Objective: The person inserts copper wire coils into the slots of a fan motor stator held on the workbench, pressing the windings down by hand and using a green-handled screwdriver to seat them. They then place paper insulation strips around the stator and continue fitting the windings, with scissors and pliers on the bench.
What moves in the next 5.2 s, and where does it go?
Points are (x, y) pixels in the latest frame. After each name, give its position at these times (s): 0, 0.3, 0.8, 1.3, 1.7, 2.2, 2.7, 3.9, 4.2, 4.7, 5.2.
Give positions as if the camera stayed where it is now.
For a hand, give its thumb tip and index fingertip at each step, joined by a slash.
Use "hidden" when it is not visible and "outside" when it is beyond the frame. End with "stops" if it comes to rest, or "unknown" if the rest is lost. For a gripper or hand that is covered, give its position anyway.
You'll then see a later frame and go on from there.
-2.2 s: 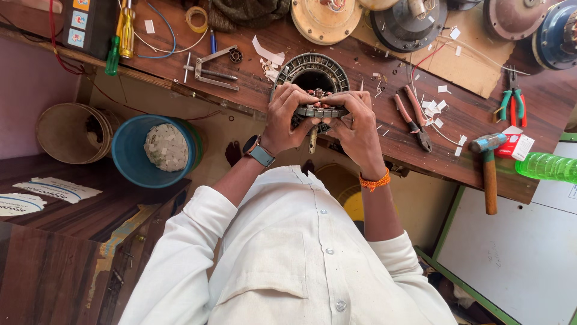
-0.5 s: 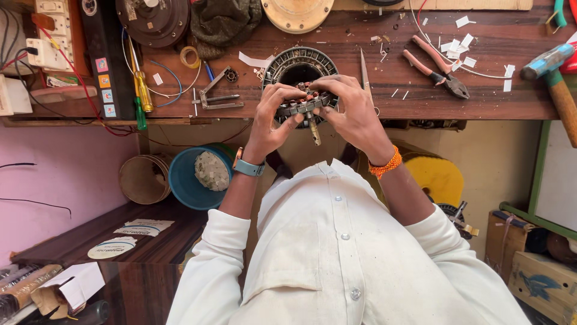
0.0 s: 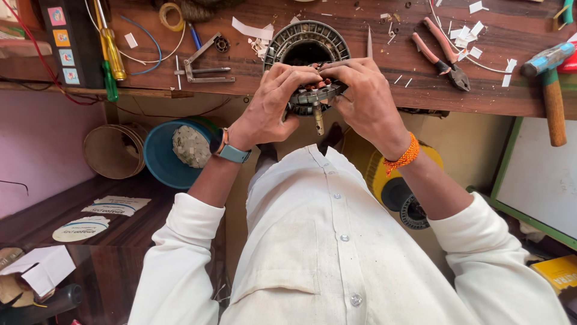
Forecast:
fan stator with copper windings and shaft: (315, 92) (315, 95) (314, 95) (319, 96) (320, 95) (325, 94) (326, 92) (330, 85) stops
green-handled screwdriver: hidden hidden hidden hidden hidden hidden (350, 89) (385, 90) (381, 90) (376, 95) (371, 84)
left hand: (291, 113)/(317, 80) (318, 126)/(321, 83) (311, 108)/(319, 85) (312, 109)/(324, 89) (321, 109)/(317, 82) (323, 102)/(322, 93) (319, 99)/(319, 85) (330, 100)/(330, 80) (332, 94)/(331, 78) (339, 88)/(332, 73) (337, 88)/(334, 72)
right hand: (335, 98)/(325, 73) (321, 94)/(326, 75) (326, 91)/(317, 67) (321, 93)/(321, 72) (335, 90)/(325, 70) (335, 92)/(328, 69) (371, 91)/(368, 78) (382, 91)/(397, 76) (372, 93)/(392, 82) (362, 94)/(380, 82) (357, 86)/(362, 77)

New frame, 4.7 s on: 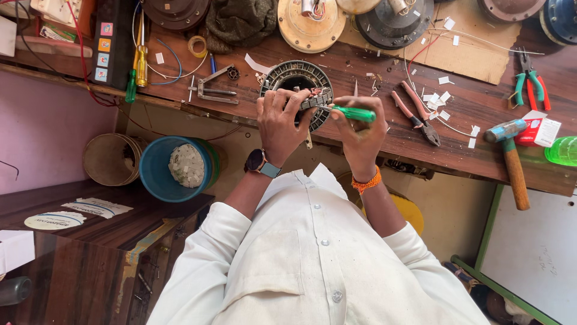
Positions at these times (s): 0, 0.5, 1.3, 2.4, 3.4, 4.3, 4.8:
green-handled screwdriver: (343, 111) (342, 103) (357, 105) (335, 105) (341, 91) (340, 101) (331, 91)
left hand: (315, 107)/(309, 91) (313, 106)/(311, 90) (311, 118)/(303, 91) (310, 115)/(304, 99) (301, 113)/(296, 93) (308, 116)/(308, 88) (308, 117)/(313, 90)
right hand: (332, 109)/(348, 100) (330, 104)/(334, 97) (350, 106)/(354, 98) (322, 107)/(326, 94) (326, 94)/(330, 85) (330, 105)/(336, 93) (321, 99)/(322, 90)

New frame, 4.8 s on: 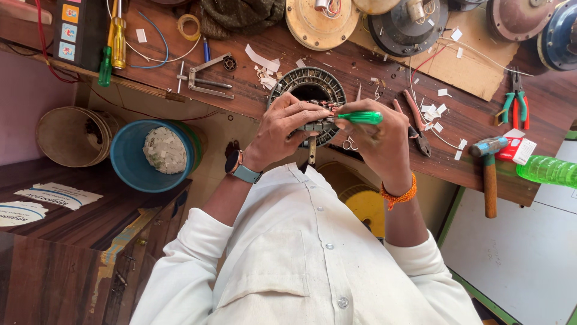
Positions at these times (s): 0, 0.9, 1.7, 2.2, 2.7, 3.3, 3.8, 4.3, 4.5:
fan stator with copper windings and shaft: (314, 118) (313, 122) (308, 118) (304, 122) (303, 114) (301, 116) (306, 117) (307, 116) (300, 116)
green-handled screwdriver: (350, 116) (347, 144) (332, 142) (358, 154) (346, 139) (327, 138) (370, 146) (349, 126) (331, 123)
left hand: (318, 134)/(330, 111) (311, 133)/(319, 115) (297, 123)/(302, 107) (289, 125)/(305, 115) (296, 128)/(308, 110) (300, 126)/(312, 111) (309, 128)/(314, 100) (308, 131)/(318, 110) (295, 127)/(308, 110)
right hand: (338, 122)/(340, 113) (337, 141)/(343, 132) (327, 142)/(332, 131) (353, 156)/(358, 145) (338, 141)/(344, 129) (317, 140)/(326, 129) (360, 141)/(363, 134) (341, 127)/(344, 117) (323, 128)/(327, 115)

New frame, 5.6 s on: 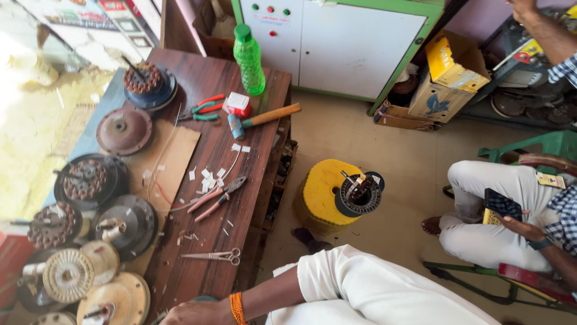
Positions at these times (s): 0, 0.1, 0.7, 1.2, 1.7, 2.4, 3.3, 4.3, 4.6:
green-handled screwdriver: hidden hidden (201, 302) outside outside outside outside outside outside

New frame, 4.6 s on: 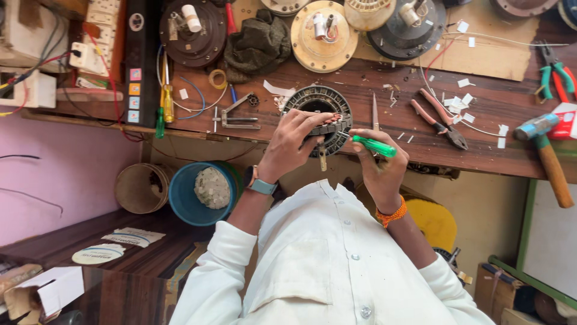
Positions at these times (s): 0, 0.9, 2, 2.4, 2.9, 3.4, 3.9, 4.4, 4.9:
green-handled screwdriver: (364, 142) (355, 138) (374, 123) (355, 124) (342, 120) (369, 111) (390, 141) (364, 151) (340, 160)
left hand: (323, 139)/(330, 112) (329, 137)/(330, 119) (325, 134)/(321, 118) (326, 131)/(317, 119) (326, 129)/(316, 118) (326, 135)/(323, 121) (318, 127)/(324, 111) (326, 143)/(327, 119) (324, 134)/(328, 121)
right hand: (353, 142)/(357, 132) (347, 139)/(348, 130) (365, 126)/(366, 117) (347, 126)/(347, 118) (335, 122)/(337, 114) (359, 108)/(361, 104) (385, 137)/(385, 132) (354, 149)/(356, 141) (332, 157)/(336, 147)

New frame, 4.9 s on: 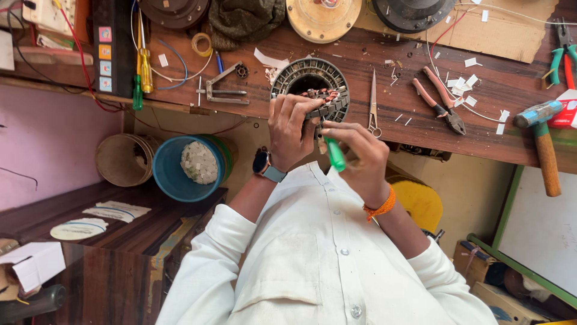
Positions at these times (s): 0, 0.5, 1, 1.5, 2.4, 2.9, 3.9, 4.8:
fan stator with copper windings and shaft: (320, 105) (318, 109) (315, 107) (316, 103) (316, 105) (316, 107) (316, 110) (311, 113)
green-handled screwdriver: (331, 146) (352, 132) (376, 109) (355, 106) (378, 117) (357, 130) (337, 134) (369, 116)
left hand: (316, 115)/(320, 101) (318, 119)/(324, 98) (318, 121)/(309, 89) (319, 120)/(323, 94) (308, 119)/(305, 97) (309, 126)/(306, 97) (309, 123)/(310, 106) (312, 126)/(312, 104)
right hand: (322, 142)/(327, 131) (341, 128)/(342, 120) (367, 111)/(368, 100) (346, 109)/(346, 96) (369, 117)/(374, 102) (345, 133)/(348, 120) (322, 134)/(325, 126) (357, 117)/(363, 108)

